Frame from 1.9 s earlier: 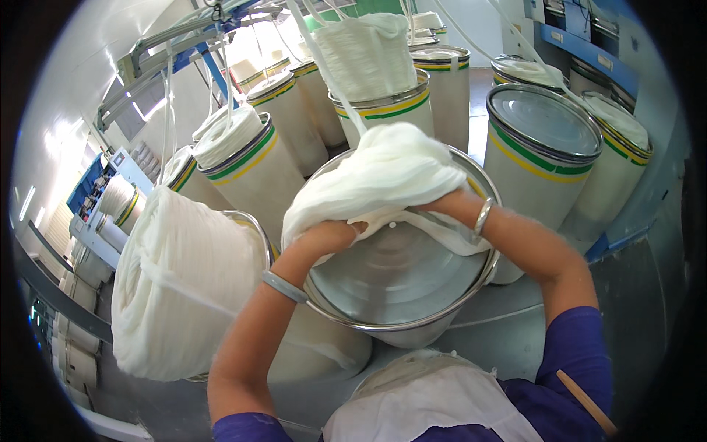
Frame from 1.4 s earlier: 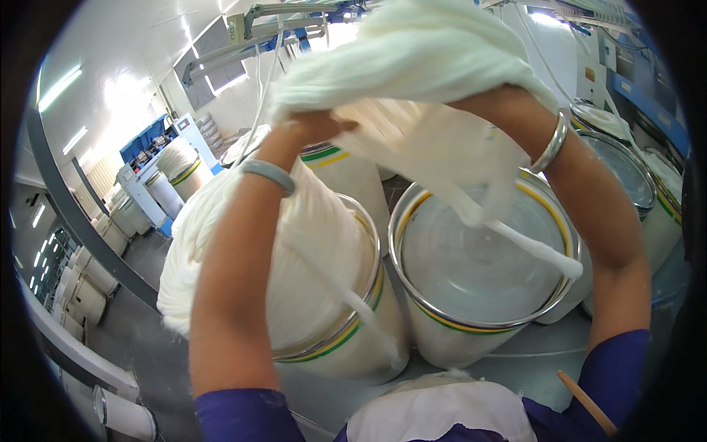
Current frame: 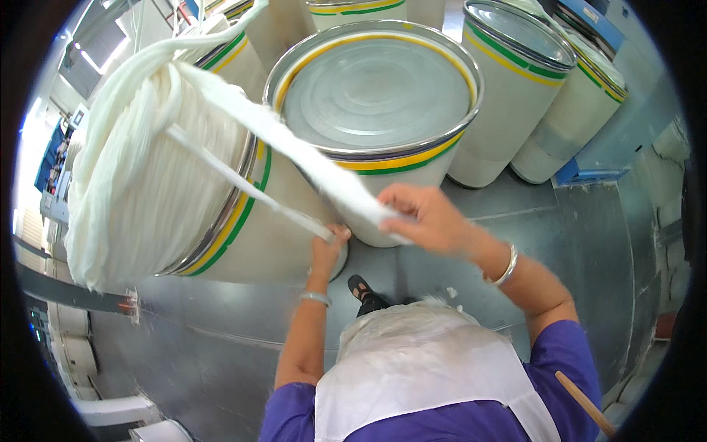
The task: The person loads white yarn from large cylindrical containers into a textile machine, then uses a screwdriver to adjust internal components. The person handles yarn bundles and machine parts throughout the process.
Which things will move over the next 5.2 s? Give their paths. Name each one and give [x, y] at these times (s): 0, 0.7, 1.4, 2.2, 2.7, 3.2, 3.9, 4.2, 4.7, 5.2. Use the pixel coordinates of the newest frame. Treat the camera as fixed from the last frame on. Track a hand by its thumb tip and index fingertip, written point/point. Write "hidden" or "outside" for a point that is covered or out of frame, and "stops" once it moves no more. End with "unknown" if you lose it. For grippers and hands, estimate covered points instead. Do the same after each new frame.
thin wooden stick: [585, 401] [585, 401] [585, 401] [585, 401] [585, 401] [478, 396] [204, 257] [159, 211] [187, 190] [220, 196]
small white fibre tuft: hidden hidden [389, 299] [368, 305] stops
left hand: [344, 228]/[339, 232] [270, 229]/[313, 219] [243, 234]/[290, 218] [221, 237]/[249, 197] [234, 235]/[201, 182] [184, 230]/[198, 174] [228, 214]/[220, 167] [239, 216]/[236, 191] [229, 206]/[236, 193] [254, 217]/[238, 182]
right hand: [387, 226]/[382, 212] [332, 309]/[336, 308] [388, 320]/[386, 327] [262, 233]/[243, 225] [248, 219]/[253, 205] unknown

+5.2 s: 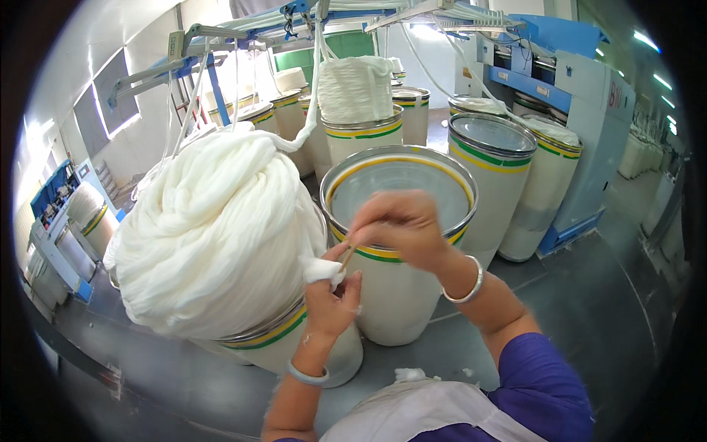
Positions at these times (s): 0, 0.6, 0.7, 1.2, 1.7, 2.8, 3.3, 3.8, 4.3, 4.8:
full yarn can with yellow and green stripes: [282, 326] [286, 318] [288, 317] [316, 290] [355, 274] [346, 216] [329, 201] [332, 220] stops
empty can with yellow and green stripes: [398, 238] [398, 238] [398, 238] [403, 221] [446, 221] [458, 222] [458, 222] [450, 230] [435, 296] outside
empty can with green and yellow stripes: [488, 182] [488, 182] [488, 182] [488, 182] [488, 182] [488, 182] [494, 147] [494, 159] [505, 189] hidden
thin wooden stick: [348, 256] [581, 334] hidden hidden hidden hidden hidden hidden hidden hidden
left hand: [358, 279]/[345, 254] [272, 352]/[251, 340] [278, 348]/[257, 338] [334, 310]/[312, 298] [385, 295]/[373, 270] [341, 223]/[323, 211] [327, 216]/[311, 202] [456, 310]/[447, 290] [471, 388]/[456, 388] outside
right hand: [358, 235]/[361, 232] [565, 325]/[539, 331] [590, 326]/[567, 331] [384, 253]/[397, 246] [513, 227]/[520, 237] [535, 194]/[538, 193] [505, 166]/[508, 155] [491, 174]/[498, 169] [510, 222]/[515, 213] unknown

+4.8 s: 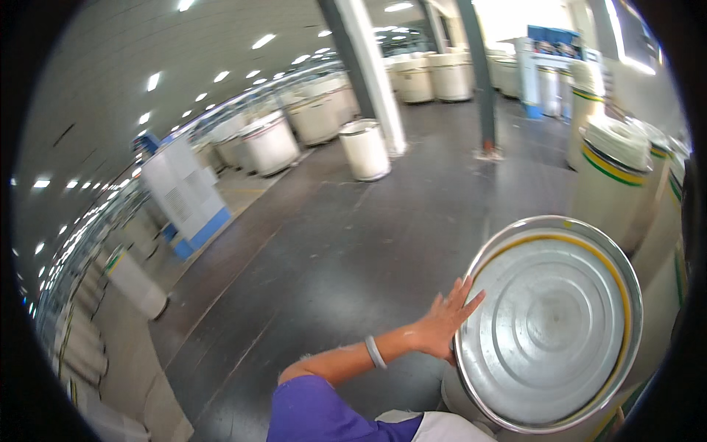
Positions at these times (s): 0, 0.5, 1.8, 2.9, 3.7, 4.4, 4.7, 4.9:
empty can with yellow and green stripes: [547, 326] [492, 272] [504, 118] [537, 97] hidden hidden hidden hidden
empty can with green and yellow stripes: hidden hidden [542, 150] [525, 111] hidden hidden hidden hidden
small white fibre tuft: hidden hidden hidden hidden [443, 386] outside hidden hidden
left hand: [456, 357]/[481, 292] [415, 305]/[395, 282] [486, 144]/[480, 136] [504, 201]/[510, 201] [516, 342]/[517, 340] outside outside unknown

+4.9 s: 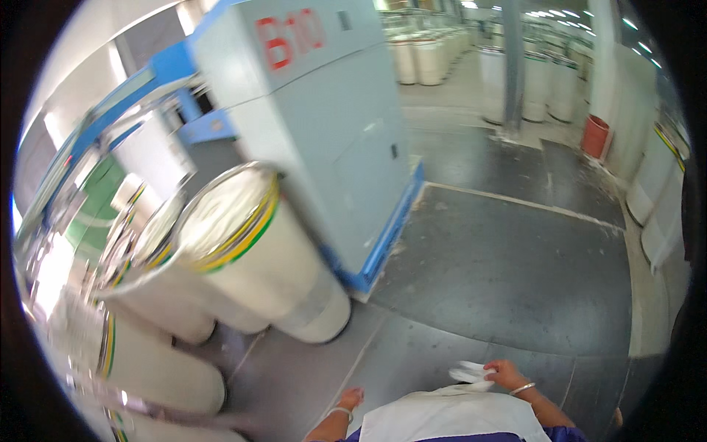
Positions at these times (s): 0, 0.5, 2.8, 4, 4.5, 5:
empty can with green stripe: hidden hidden [340, 71] [375, 86] hidden hidden
left hand: [365, 393]/[363, 396] [407, 283]/[406, 285] [353, 77]/[356, 79] [354, 77]/[357, 74] [295, 71]/[295, 73] [298, 69]/[303, 74]
right hand: [485, 379]/[484, 373] [485, 227]/[480, 242] [352, 71]/[350, 72] [315, 88]/[312, 90] [261, 83]/[259, 85] [257, 81]/[257, 85]

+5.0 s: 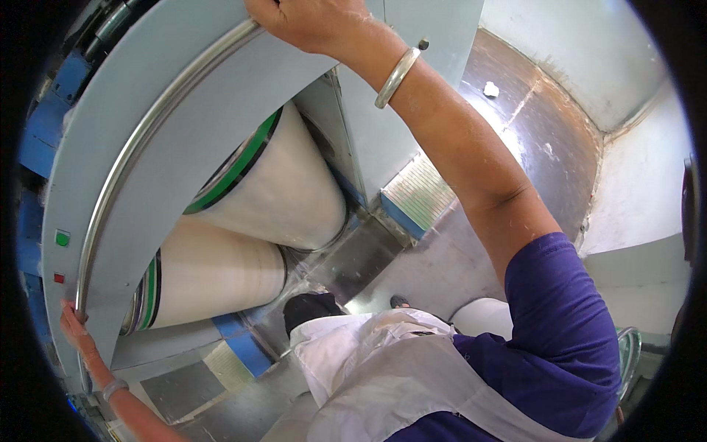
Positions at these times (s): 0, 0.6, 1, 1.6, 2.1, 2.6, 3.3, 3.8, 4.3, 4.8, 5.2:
left hand: [63, 303]/[76, 308] [87, 303]/[102, 318] [91, 298]/[103, 320] [96, 309]/[105, 312] [120, 308]/[129, 299] [109, 306]/[123, 300] [125, 319]/[132, 312] [105, 316]/[113, 323] [101, 292]/[115, 316] [82, 309]/[90, 318] unknown
right hand: outside/[282, 8] [308, 1]/[320, 9] [307, 11]/[318, 18] unknown

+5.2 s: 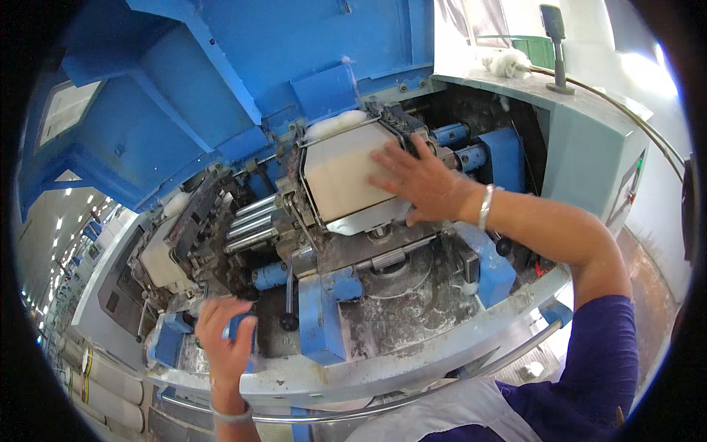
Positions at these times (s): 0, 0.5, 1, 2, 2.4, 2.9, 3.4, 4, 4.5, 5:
beige hinged roller cover: [351, 171] [351, 171] [355, 164] [332, 92] [332, 92] [326, 90] stops
red and black screwdriver-like tool: [541, 263] [541, 263] [541, 263] [541, 263] [541, 263] [541, 263] [536, 240] [536, 153] [462, 72] [542, 239]
left hand: [253, 320]/[245, 312] [363, 217]/[366, 169] [379, 204]/[391, 153] [342, 59]/[318, 37] [337, 53]/[320, 45] [329, 76]/[327, 52] [338, 325]/[337, 307] [336, 305]/[331, 302] [325, 297]/[323, 299] [340, 303]/[326, 290]
right hand: [410, 218]/[376, 174] [424, 184]/[409, 173] [395, 94]/[401, 105] [346, 25]/[350, 31] [363, 45]/[360, 36] [533, 234]/[546, 209] [529, 259]/[543, 225] [537, 166]/[537, 148] [468, 85]/[472, 71] [531, 237]/[536, 230]

